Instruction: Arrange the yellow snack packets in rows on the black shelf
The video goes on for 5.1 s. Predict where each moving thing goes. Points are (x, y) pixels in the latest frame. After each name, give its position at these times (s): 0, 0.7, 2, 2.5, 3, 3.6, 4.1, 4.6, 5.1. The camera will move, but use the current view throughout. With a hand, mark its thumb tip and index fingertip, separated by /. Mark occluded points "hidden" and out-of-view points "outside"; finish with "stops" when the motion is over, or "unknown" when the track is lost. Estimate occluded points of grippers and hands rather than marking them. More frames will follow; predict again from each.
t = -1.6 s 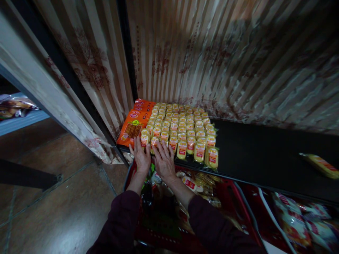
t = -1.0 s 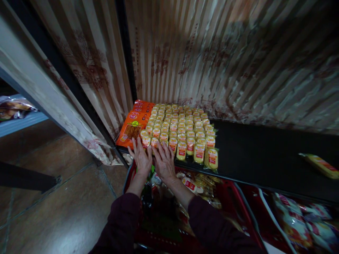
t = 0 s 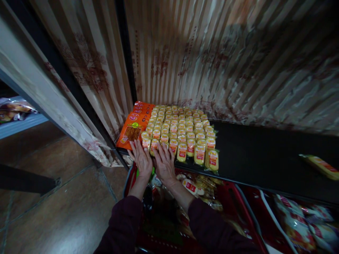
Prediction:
left hand: (145, 150)/(139, 140) (146, 153)/(137, 143) (152, 158)/(154, 154) (154, 157)/(154, 152) (153, 158)/(152, 146) (153, 159)/(152, 147) (151, 162)/(150, 147) (148, 158)/(146, 146) (147, 157)/(143, 144)
right hand: (155, 159)/(153, 149) (155, 161)/(157, 148) (163, 161)/(163, 149) (163, 159)/(162, 148) (162, 160)/(162, 149) (160, 163)/(162, 151) (160, 164)/(161, 151) (160, 163)/(161, 151) (159, 141)/(153, 133)

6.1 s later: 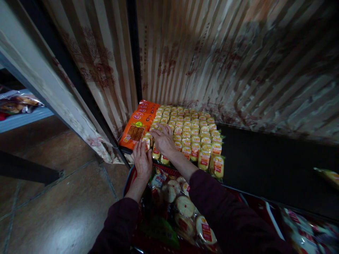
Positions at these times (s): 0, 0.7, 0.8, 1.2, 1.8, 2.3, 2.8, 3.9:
left hand: (150, 150)/(146, 141) (150, 150)/(145, 140) (150, 150)/(145, 140) (148, 151)/(144, 141) (156, 164)/(152, 153) (155, 161)/(154, 154) (154, 157)/(154, 151) (153, 158)/(152, 146)
right hand: (155, 137)/(149, 134) (161, 139)/(155, 134) (164, 140)/(158, 135) (175, 162)/(168, 154) (178, 181)/(168, 172) (175, 187)/(166, 177) (167, 178)/(160, 165) (165, 171)/(159, 159)

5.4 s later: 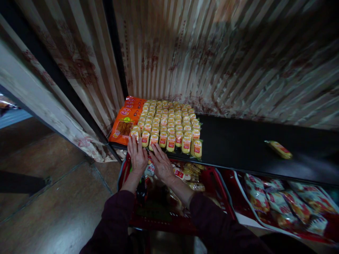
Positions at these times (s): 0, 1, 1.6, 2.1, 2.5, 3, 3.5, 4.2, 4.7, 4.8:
yellow snack packet with red label: hidden hidden hidden hidden hidden (200, 173) (194, 180) (189, 182) (193, 179) (193, 179)
left hand: (144, 149)/(141, 138) (172, 181)/(181, 177) (172, 194)/(176, 190) (167, 191)/(170, 188) (187, 177)/(187, 169) (198, 174)/(198, 169) (187, 192)/(193, 185) (187, 201)/(191, 189) (192, 197)/(192, 183) (193, 197)/(192, 182)
right hand: (157, 162)/(148, 153) (174, 188)/(166, 174) (199, 206)/(189, 191) (202, 191)/(196, 178) (199, 188)/(192, 177) (205, 184)/(202, 172) (195, 187)/(192, 180) (193, 190)/(190, 180) (198, 190)/(193, 176) (199, 191)/(193, 176)

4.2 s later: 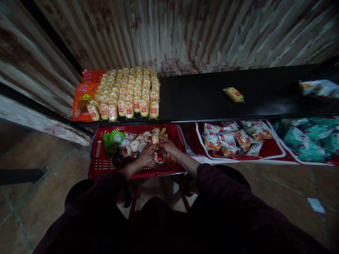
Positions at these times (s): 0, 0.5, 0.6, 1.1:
left hand: (153, 155)/(158, 145) (153, 150)/(155, 140) (153, 149)/(154, 139) (152, 149)/(152, 138)

